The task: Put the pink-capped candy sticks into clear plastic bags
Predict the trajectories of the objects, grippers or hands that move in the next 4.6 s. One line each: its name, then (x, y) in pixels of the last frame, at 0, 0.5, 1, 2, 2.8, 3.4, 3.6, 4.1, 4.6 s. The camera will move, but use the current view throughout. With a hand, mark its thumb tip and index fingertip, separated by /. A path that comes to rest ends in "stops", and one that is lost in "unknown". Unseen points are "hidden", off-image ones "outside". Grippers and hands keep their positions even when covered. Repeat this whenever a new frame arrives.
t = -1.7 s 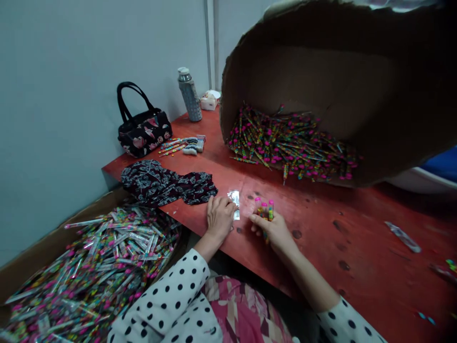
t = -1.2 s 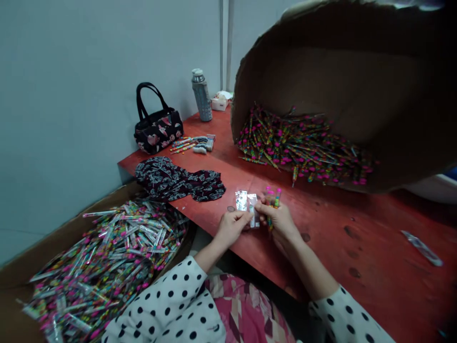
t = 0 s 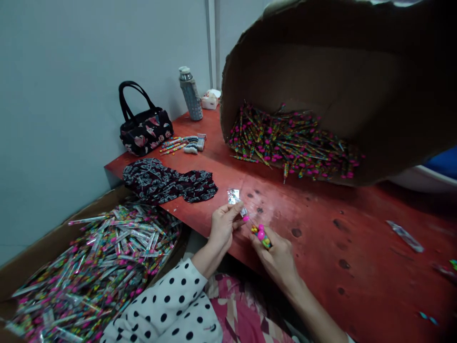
bunch of pink-capped candy sticks: (264, 238) (267, 230) (268, 227) (304, 232) (261, 195) (256, 199) (264, 209) (262, 236) (264, 233)
pink-capped candy stick: (252, 227) (254, 224) (248, 216) hidden hidden hidden hidden hidden hidden
clear plastic bag: hidden hidden hidden hidden (243, 203) (235, 209) (230, 199) (235, 198) (239, 202)
left hand: (242, 204)/(241, 211) (251, 212)/(248, 216) (253, 218)/(254, 226) (158, 215)/(177, 204) (241, 213)/(242, 204) (238, 207)/(239, 212) (236, 202)/(235, 208) (244, 201)/(242, 206) (247, 205)/(246, 209)
right hand: (255, 236)/(252, 235) (254, 231)/(256, 226) (252, 229)/(255, 226) (277, 220)/(276, 220) (246, 199)/(252, 199) (251, 201)/(255, 202) (258, 211)/(254, 213) (255, 233)/(253, 223) (256, 231)/(255, 223)

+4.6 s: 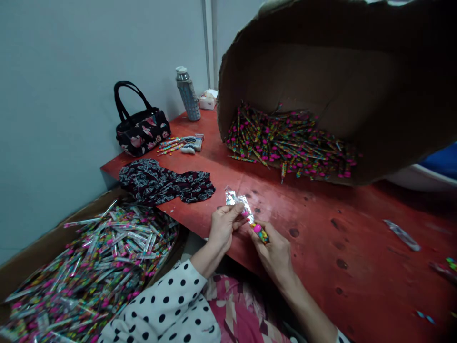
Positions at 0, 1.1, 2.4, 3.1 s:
bunch of pink-capped candy sticks: (261, 233) (273, 227) (258, 214) (257, 227)
clear plastic bag: hidden hidden (233, 208) (245, 208)
left hand: (244, 205)/(243, 210) (172, 214)/(191, 201) (238, 206)/(238, 210) (254, 215)/(254, 219)
right hand: (253, 232)/(253, 223) (256, 223)/(255, 223) (256, 219)/(254, 217) (257, 232)/(257, 223)

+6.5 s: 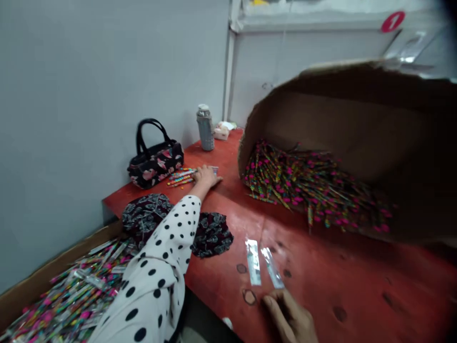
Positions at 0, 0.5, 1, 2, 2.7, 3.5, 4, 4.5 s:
clear plastic bag: (272, 268) (272, 268) (278, 274) (342, 309) (279, 271) (281, 265) (283, 263) (290, 279)
bundles of clear plastic bags: (212, 172) (217, 179) (209, 183) stops
left hand: (222, 177)/(211, 171) (223, 187)/(220, 176) (285, 280)/(284, 274) (354, 334)/(342, 333) (288, 278)/(287, 278) (292, 274)/(286, 273) (304, 289)/(297, 283) (312, 308)/(305, 304)
right hand: (271, 301)/(269, 310) (273, 301)/(272, 309) (311, 289)/(308, 298) (359, 298)/(355, 289) (317, 217)/(320, 219) (317, 338)/(312, 339) (317, 340)/(312, 342) (317, 333)/(304, 320)

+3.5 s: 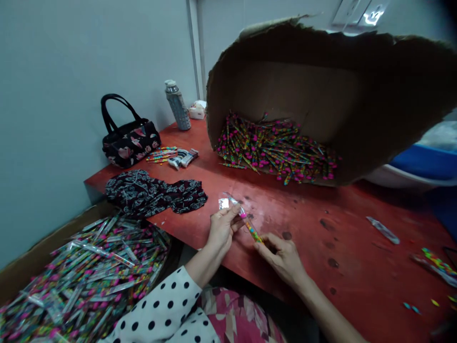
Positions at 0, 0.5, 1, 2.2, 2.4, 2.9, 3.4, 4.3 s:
clear plastic bag: (235, 205) (236, 202) (243, 214) hidden hidden hidden hidden hidden
pink-capped candy stick: hidden hidden hidden hidden (276, 189) (275, 196) (257, 207) (245, 238)
clear plastic bag: hidden hidden hidden hidden hidden (225, 214) (244, 217) (231, 212)
left hand: (240, 207)/(238, 209) (247, 213)/(245, 214) (253, 225)/(251, 226) (198, 220)/(197, 213) (227, 219)/(227, 210) (225, 217)/(228, 215) (240, 234)/(245, 220) (237, 212)/(236, 215)
right hand: (258, 244)/(257, 248) (257, 245)/(257, 250) (256, 239)/(251, 237) (291, 178)/(285, 175) (283, 190)/(273, 187) (280, 202)/(280, 197) (244, 216)/(250, 210) (250, 245)/(244, 237)

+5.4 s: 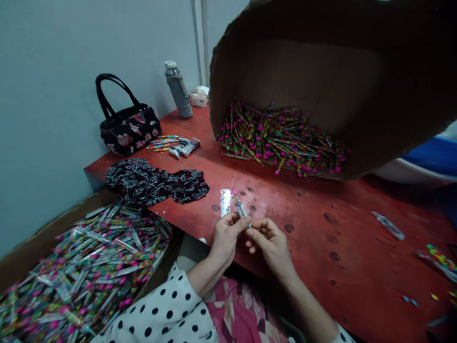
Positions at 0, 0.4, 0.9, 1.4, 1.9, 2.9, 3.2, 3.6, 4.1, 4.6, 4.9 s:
pink-capped candy stick: hidden (280, 171) (283, 184) (264, 200) (263, 195) (238, 226) (239, 225) (240, 226) (238, 224) (219, 215) hidden
clear plastic bag: hidden hidden (225, 203) (245, 206) (241, 212) (225, 205) (228, 209) (232, 210) (227, 209) (218, 213) hidden
left hand: (252, 218)/(247, 221) (166, 216)/(179, 208) (228, 206)/(229, 206) (244, 224)/(252, 216) (244, 218)/(245, 225) (227, 205)/(226, 210) (230, 206)/(228, 211) (238, 213)/(236, 216) (234, 213)/(235, 217) (221, 216)/(224, 220) (221, 224)/(218, 211)
right hand: (249, 231)/(253, 230) (281, 173)/(278, 170) (286, 180)/(280, 177) (248, 206)/(255, 207) (247, 203)/(258, 203) (234, 232)/(235, 241) (237, 232)/(236, 241) (238, 232)/(239, 243) (244, 237)/(243, 236) (233, 235)/(236, 229) (249, 221)/(248, 220)

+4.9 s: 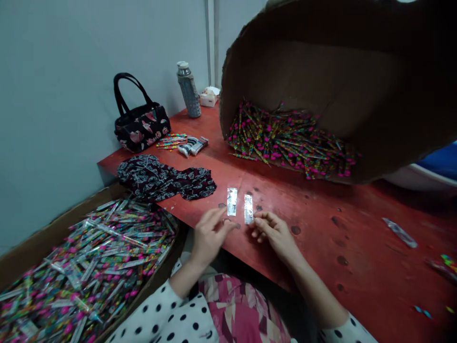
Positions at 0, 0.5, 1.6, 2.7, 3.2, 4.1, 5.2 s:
clear plastic bag: (248, 209) (249, 205) (219, 195) (235, 190) (236, 192) (239, 198) (240, 204)
pink-capped candy stick: hidden hidden hidden (251, 213) (252, 215) (255, 216) (243, 207)
left hand: (229, 221)/(226, 208) (248, 214)/(252, 214) (222, 194)/(221, 198) (240, 191)/(241, 193) (240, 193)/(240, 196) (249, 202)/(245, 203) (254, 214)/(252, 219)
right hand: (256, 219)/(255, 219) (258, 203)/(260, 210) unknown

